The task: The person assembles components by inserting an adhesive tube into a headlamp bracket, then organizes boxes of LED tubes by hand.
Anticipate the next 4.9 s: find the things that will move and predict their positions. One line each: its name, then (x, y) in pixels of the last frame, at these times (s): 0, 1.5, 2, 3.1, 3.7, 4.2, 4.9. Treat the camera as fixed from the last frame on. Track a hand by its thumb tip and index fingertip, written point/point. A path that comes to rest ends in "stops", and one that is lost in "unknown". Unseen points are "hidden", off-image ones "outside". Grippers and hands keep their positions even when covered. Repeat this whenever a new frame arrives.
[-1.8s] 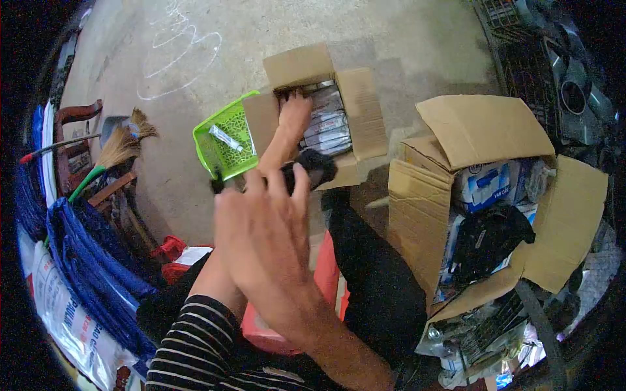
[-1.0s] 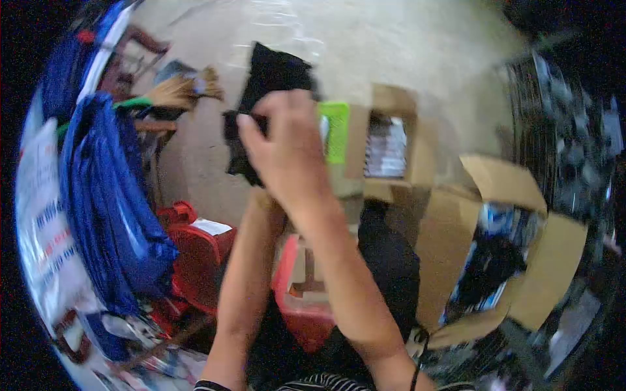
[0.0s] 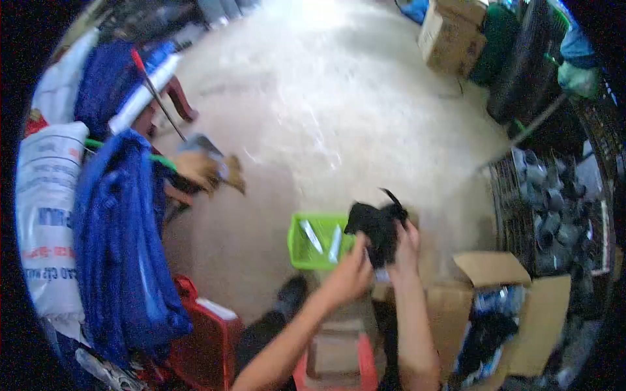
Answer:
black cloth: (377, 227) (374, 221) (364, 216) (355, 221) (325, 234) (334, 230) (326, 241)
white adhesive tube: hidden (361, 205) (371, 200) (361, 199) (301, 211) (321, 202) (301, 199)
left hand: (365, 259)/(360, 234) (359, 221)/(357, 223) (361, 222)/(364, 225) (341, 212)/(343, 218) (292, 192)/(308, 196) (317, 189)/(333, 197) (289, 186)/(305, 186)
right hand: (394, 223)/(391, 214) (368, 226)/(367, 216) (362, 219)/(362, 213) (354, 226)/(356, 213) (328, 253)/(326, 246) (331, 240)/(331, 223) (334, 247)/(329, 233)

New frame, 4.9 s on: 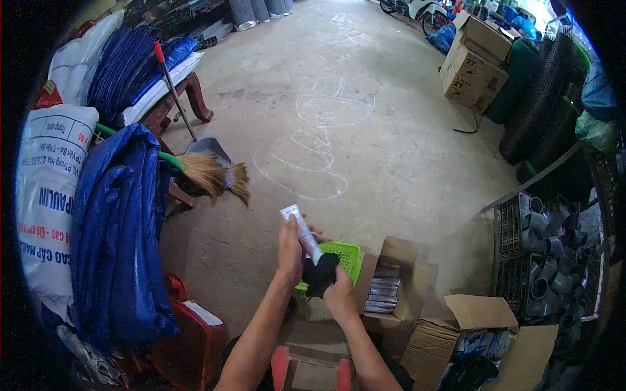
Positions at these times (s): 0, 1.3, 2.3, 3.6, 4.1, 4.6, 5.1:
black cloth: (321, 274) (359, 251) (360, 252) (405, 257) (416, 263) (359, 255) (346, 252)
white adhesive tube: (301, 232) (322, 237) hidden (331, 279) (340, 268) (328, 241) (343, 232)
left hand: (292, 218)/(307, 218) (320, 232)/(330, 237) (329, 259)/(331, 251) (343, 257)/(349, 267) (359, 256)/(361, 265) (341, 250)/(344, 244) (341, 238)/(358, 239)
right hand: (327, 281)/(324, 266) (362, 263)/(362, 248) (347, 278)/(350, 266) (397, 265)/(405, 245) (444, 262)/(440, 258) (365, 266)/(369, 251) (348, 270)/(349, 253)

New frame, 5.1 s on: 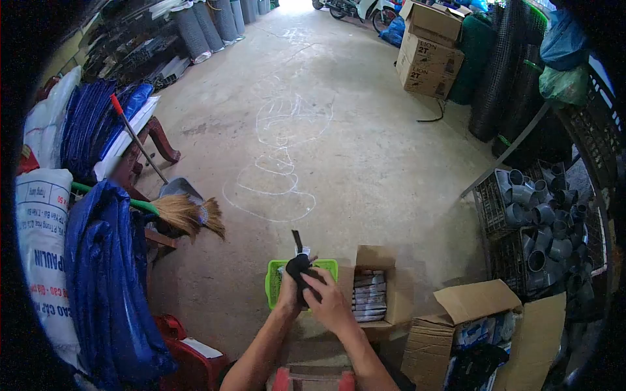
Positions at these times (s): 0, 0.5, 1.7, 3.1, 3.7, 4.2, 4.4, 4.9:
black cloth: (301, 274) (297, 281) (301, 288) (406, 289) (480, 311) (441, 306) (345, 293) (300, 285)
white adhesive tube: (305, 252) (300, 257) (295, 266) (283, 296) (303, 280) stops
white adhesive tube: hidden hidden hidden hidden hidden (374, 298) (357, 302) (304, 313)
left hand: (299, 259)/(318, 257) (281, 256)/(315, 258) (276, 253)/(300, 250) (287, 288)/(280, 283) (368, 292)/(366, 287) (376, 305)/(376, 301) (315, 299)/(341, 301) (298, 293)/(319, 297)
right hand: (307, 291)/(305, 274) (308, 295)/(306, 281) (297, 296)/(296, 280) (416, 285)/(411, 278) (497, 309)/(493, 301) (462, 293)/(457, 286) (336, 311)/(340, 293) (303, 294)/(302, 273)

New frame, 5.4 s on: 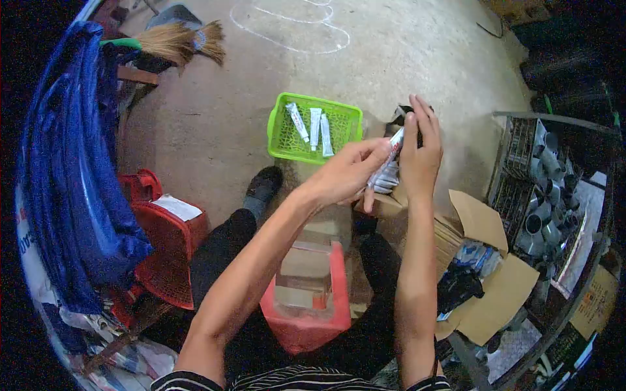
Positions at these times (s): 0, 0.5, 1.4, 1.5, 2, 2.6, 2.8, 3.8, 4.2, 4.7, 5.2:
black cloth: (402, 118) (406, 136) (415, 125) (442, 135) (403, 138) (363, 129) (404, 129) (408, 138) (422, 148) (352, 128) (340, 129)
white adhesive tube: (389, 152) (396, 155) (390, 133) (375, 129) (382, 126) (355, 138) (382, 160) (380, 171) (362, 136) (336, 143) (333, 137)
left hand: (396, 148)/(401, 157) (396, 152)/(383, 166) (388, 144)/(372, 144) (373, 136)/(359, 141) (391, 140)/(378, 107) (344, 105)/(368, 113) (380, 124)/(398, 137) (392, 149)/(399, 165) (373, 122)/(377, 123) (309, 88)/(359, 111) (323, 92)/(363, 106)
right hand: (414, 115)/(415, 99) (426, 118)/(418, 114) (420, 116)/(427, 113) (460, 121)/(452, 118) (398, 115)/(400, 113) (356, 136)/(352, 123) (403, 118)/(404, 104) (425, 122)/(428, 111) (453, 130)/(442, 118) (343, 132)/(339, 122) (348, 133)/(343, 114)

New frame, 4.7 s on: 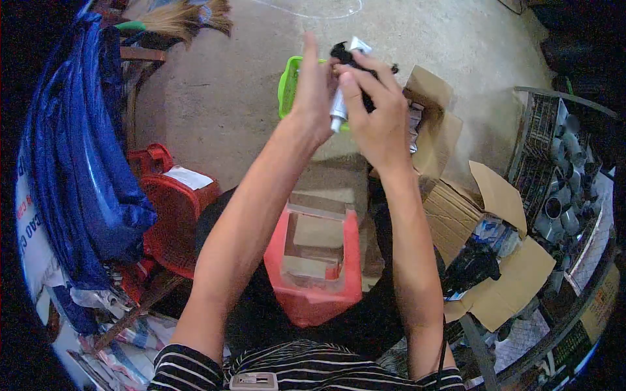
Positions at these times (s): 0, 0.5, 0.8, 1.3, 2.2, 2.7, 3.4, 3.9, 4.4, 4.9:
black cloth: (360, 73) (346, 74) (353, 88) (359, 67) (331, 100) (335, 99) (364, 123) (365, 124) (341, 141) (352, 137)
white adhesive tube: (343, 93) (341, 87) (327, 85) (329, 65) (311, 57) (385, 99) (308, 40) (289, 55) (289, 46) (287, 51)
left hand: (311, 36)/(368, 59) (328, 41)/(373, 55) (325, 36)/(335, 48) (354, 42)/(318, 34) (328, 16)/(319, 16) (428, 84)/(425, 72) (298, 9)/(305, 17) (290, 13)/(292, 34) (311, 9)/(296, 47) (296, 8)/(289, 47)
right hand: (349, 77)/(346, 68) (355, 77)/(350, 60) (345, 87)/(340, 71) (376, 77)/(381, 65) (325, 130)/(321, 106) (355, 93)/(370, 71) (333, 123)/(335, 93) (337, 109)/(332, 92) (329, 111)/(321, 100) (332, 115)/(330, 93)

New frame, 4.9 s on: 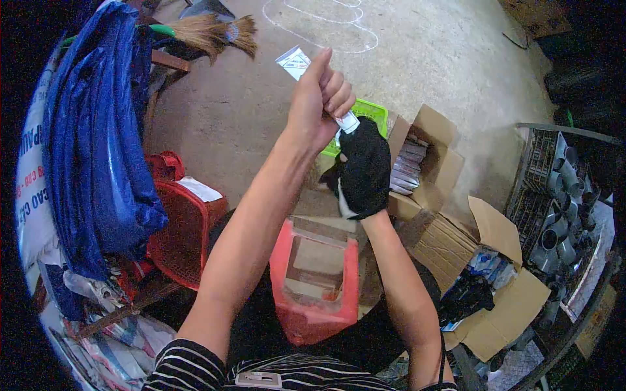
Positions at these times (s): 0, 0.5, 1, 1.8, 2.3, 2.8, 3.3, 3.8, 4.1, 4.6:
black cloth: (363, 168) (364, 158) (359, 164) (365, 157) (362, 163) (365, 156) (392, 147) (394, 148) (390, 148) (381, 149)
white adhesive tube: (316, 88) (301, 86) (318, 87) (320, 87) (326, 86) (336, 82) (335, 73) (338, 74) (339, 76) (339, 79)
left hand: (327, 51)/(318, 84) (305, 51)/(307, 76) (317, 48)/(322, 79) (312, 49)/(323, 77) (322, 45)/(333, 81) (349, 52)/(358, 76) (361, 64)/(360, 80) (368, 72)/(366, 78) (370, 76)/(367, 82) (365, 74)/(365, 89)
right hand: (347, 148)/(347, 128) (342, 137)/(346, 131) (339, 142)/(344, 131) (351, 136)/(361, 119) (343, 149)/(348, 127) (348, 150)/(352, 127) (362, 133)/(375, 122) (373, 127)/(382, 118) (362, 136)/(375, 126) (365, 121)/(371, 110)

